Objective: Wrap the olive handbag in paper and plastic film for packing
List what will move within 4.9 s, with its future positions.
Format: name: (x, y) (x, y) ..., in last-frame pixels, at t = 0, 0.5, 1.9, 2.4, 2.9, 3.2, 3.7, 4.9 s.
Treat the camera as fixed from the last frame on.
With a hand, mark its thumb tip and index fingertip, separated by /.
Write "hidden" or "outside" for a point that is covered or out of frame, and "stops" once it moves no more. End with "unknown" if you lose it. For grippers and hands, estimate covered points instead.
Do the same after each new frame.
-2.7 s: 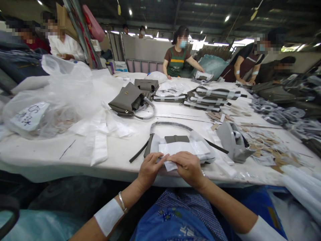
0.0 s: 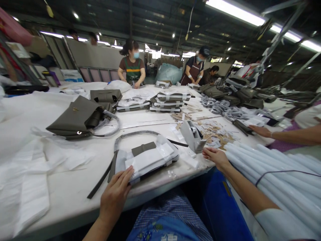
olive handbag with white protective wrapping: (144, 159) (144, 159) (144, 159) (144, 159) (144, 159) (144, 159) (146, 160) (142, 152)
piece of clear tape: (202, 153) (174, 161) (131, 161) (129, 147) (129, 157) (130, 155) hidden hidden
left hand: (129, 181)/(134, 168) (126, 181)/(133, 169) (126, 182)/(132, 170) (125, 183)/(132, 170) (123, 184)/(131, 170) (126, 183)/(133, 170) (110, 156)/(110, 154) unknown
right hand: (201, 149)/(204, 150) (179, 164)/(174, 166) (129, 164)/(131, 155) (127, 150)/(129, 148) (125, 161)/(128, 155) (125, 151)/(131, 155) (169, 145)/(171, 144) (204, 134)/(202, 135)

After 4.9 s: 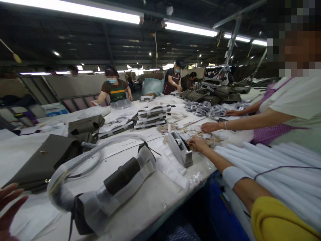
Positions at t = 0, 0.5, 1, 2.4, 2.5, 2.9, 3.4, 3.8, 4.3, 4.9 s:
hang tag with string: hidden hidden (194, 147) (139, 182) (134, 178) (98, 192) (86, 182) (86, 208) (42, 227) (34, 234)
right hand: (191, 143)/(190, 144) (190, 142)/(191, 143) (194, 149)/(194, 150) (134, 177)/(131, 165) (129, 177)/(129, 173) (103, 174)/(106, 179) (81, 186)/(81, 184) (86, 208)/(85, 205) (41, 229)/(36, 224) (36, 230)/(27, 228)

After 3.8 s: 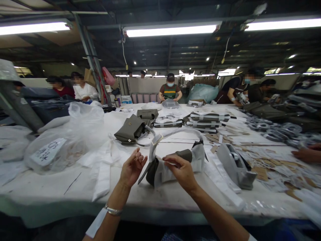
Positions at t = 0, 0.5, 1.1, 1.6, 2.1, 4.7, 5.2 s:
hang tag with string: (163, 163) (147, 159) (147, 159) (152, 164) (145, 163) hidden hidden
left hand: (138, 153)/(139, 153) (145, 161)/(147, 153) (143, 161)/(145, 157) (146, 168)/(149, 162) (141, 166)/(141, 165) unknown
right hand: (165, 163)/(164, 161) (150, 159)/(147, 156) (149, 158)/(145, 155) (149, 159)/(147, 157) (153, 162)/(152, 158) (236, 192)/(226, 190) (252, 164)/(246, 161)

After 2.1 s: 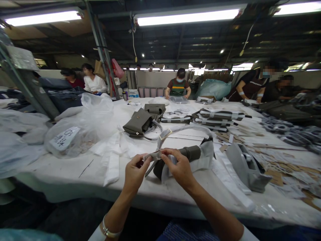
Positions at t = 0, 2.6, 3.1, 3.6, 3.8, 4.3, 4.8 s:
hang tag with string: (152, 157) hidden hidden (151, 172) stops
coiled strap in plastic film: hidden hidden hidden (180, 138) (180, 138) (171, 132) (187, 128)
right hand: (163, 155)/(162, 152) (250, 194)/(239, 190) (270, 167)/(262, 164) (206, 140)/(203, 141) (193, 136)/(191, 135) (186, 134)/(184, 136) (196, 128)/(188, 134)

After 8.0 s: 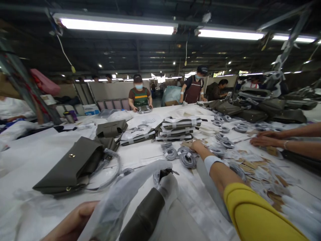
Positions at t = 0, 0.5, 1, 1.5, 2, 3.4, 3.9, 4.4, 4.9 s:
olive handbag with white protective wrapping: (140, 218) (143, 219) (144, 208) (141, 208) (141, 207) (140, 211) (143, 210) (143, 214) (141, 213)
coiled strap in plastic film: (111, 212) (111, 216) (107, 232) outside outside outside outside outside outside
brown cardboard strip with white backing: (188, 143) (193, 143) (197, 144) outside outside outside outside outside outside
right hand: (188, 142)/(190, 140) (195, 146)/(197, 144) (203, 150)/(201, 150) outside outside outside outside outside outside

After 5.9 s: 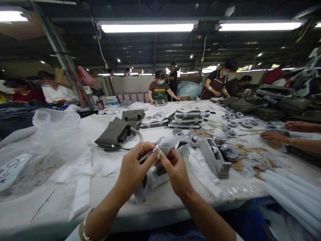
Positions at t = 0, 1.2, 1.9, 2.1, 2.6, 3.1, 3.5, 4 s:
coiled strap in plastic film: (161, 148) (160, 149) (156, 147) (156, 148) (155, 148) (154, 160) stops
piece of clear tape: hidden hidden hidden (227, 159) (213, 170) (161, 157) (162, 160) (163, 160)
left hand: (157, 154)/(155, 149) (157, 157)/(155, 148) (156, 155)/(150, 148) (156, 154)/(150, 148) (157, 155)/(151, 147) (158, 161)/(156, 152) (158, 164)/(156, 155) (158, 161)/(155, 155)
right hand: (160, 154)/(159, 153) (160, 156)/(159, 155) (222, 155)/(222, 160) (229, 158)/(226, 160) (216, 168)/(214, 169) (161, 158)/(162, 166) (163, 162)/(162, 167) (163, 160)/(164, 162)

